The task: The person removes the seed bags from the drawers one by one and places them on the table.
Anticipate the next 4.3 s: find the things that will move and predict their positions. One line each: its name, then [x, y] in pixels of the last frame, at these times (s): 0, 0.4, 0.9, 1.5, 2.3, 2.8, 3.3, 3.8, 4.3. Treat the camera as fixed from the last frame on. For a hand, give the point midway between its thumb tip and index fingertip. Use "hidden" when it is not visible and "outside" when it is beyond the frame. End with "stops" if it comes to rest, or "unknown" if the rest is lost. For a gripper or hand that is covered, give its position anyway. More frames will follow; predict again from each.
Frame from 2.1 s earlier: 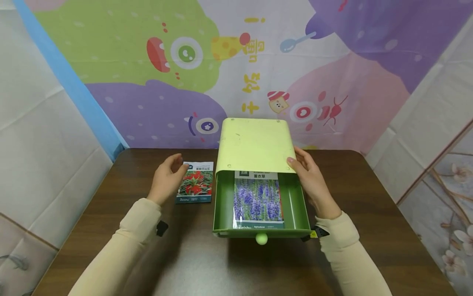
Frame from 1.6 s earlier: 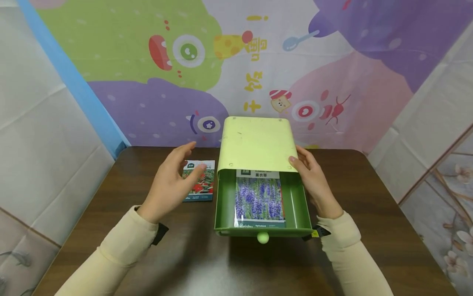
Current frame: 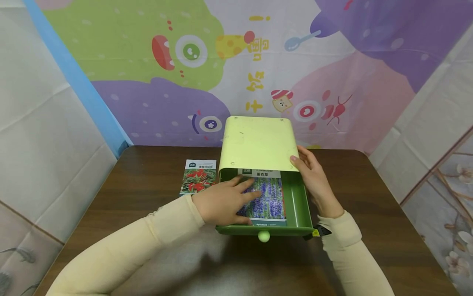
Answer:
purple lavender seed packet: [264, 199] [263, 198] [267, 198] [271, 198] stops
left hand: [254, 205] [257, 205] [257, 203] [259, 194] [258, 188] [258, 185] [255, 178] [254, 180] [251, 180]

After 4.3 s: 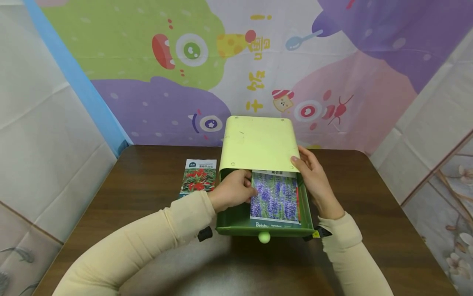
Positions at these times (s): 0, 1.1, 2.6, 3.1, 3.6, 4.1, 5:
purple lavender seed packet: [274, 199] [269, 199] [267, 215] [248, 188] [207, 152] [173, 141] [156, 160]
left hand: [252, 181] [250, 180] [247, 194] [225, 173] [187, 146] [157, 139] [143, 160]

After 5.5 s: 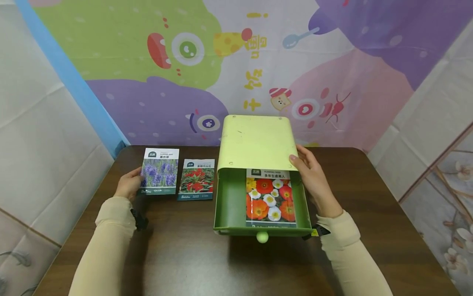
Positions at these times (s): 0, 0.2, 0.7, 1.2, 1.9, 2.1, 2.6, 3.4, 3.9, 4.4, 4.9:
purple lavender seed packet: [159, 171] [161, 174] [163, 177] [164, 178] stops
left hand: [146, 170] [147, 174] [149, 177] [150, 178] [151, 180] [150, 181] [149, 180] [163, 147] [215, 158] [248, 195] [249, 198]

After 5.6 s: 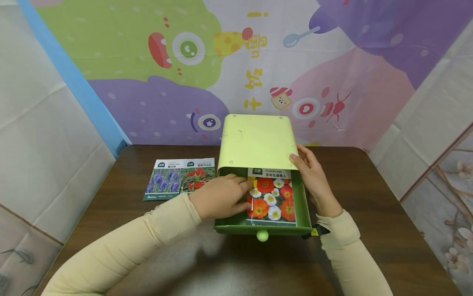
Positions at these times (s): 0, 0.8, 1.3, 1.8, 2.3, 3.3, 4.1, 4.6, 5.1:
red and white poppy seed packet: [271, 197] [274, 197] [275, 196] [276, 196] [276, 196] [274, 196] [270, 201] [269, 221] [247, 189]
left hand: [249, 194] [252, 188] [252, 183] [250, 181] [252, 185] [251, 184] [246, 190] [244, 201] [222, 177]

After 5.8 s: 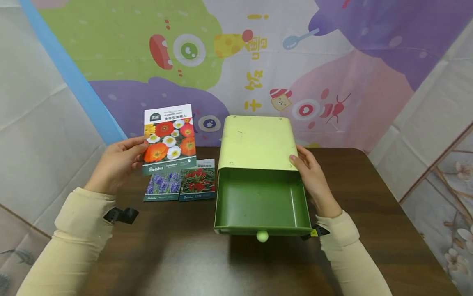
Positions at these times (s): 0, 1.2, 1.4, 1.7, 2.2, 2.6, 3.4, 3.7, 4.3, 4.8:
red and white poppy seed packet: [169, 139] [136, 168] [137, 170] [138, 173] [142, 173] [141, 178] stops
left hand: [151, 141] [122, 167] [122, 169] [123, 173] [126, 178] [124, 179] [126, 182] [128, 185] [127, 188] [127, 180]

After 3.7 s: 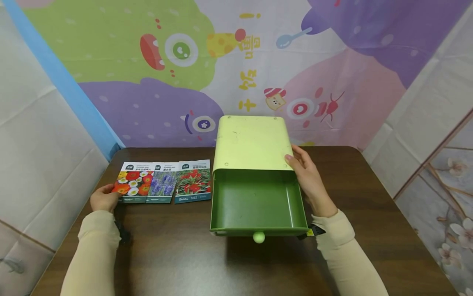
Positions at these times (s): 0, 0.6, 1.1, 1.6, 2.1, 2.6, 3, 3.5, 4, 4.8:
left hand: [121, 188] [120, 191] [120, 184] [134, 158] [171, 154] [214, 191] [244, 235] [259, 250] [262, 249] [262, 238]

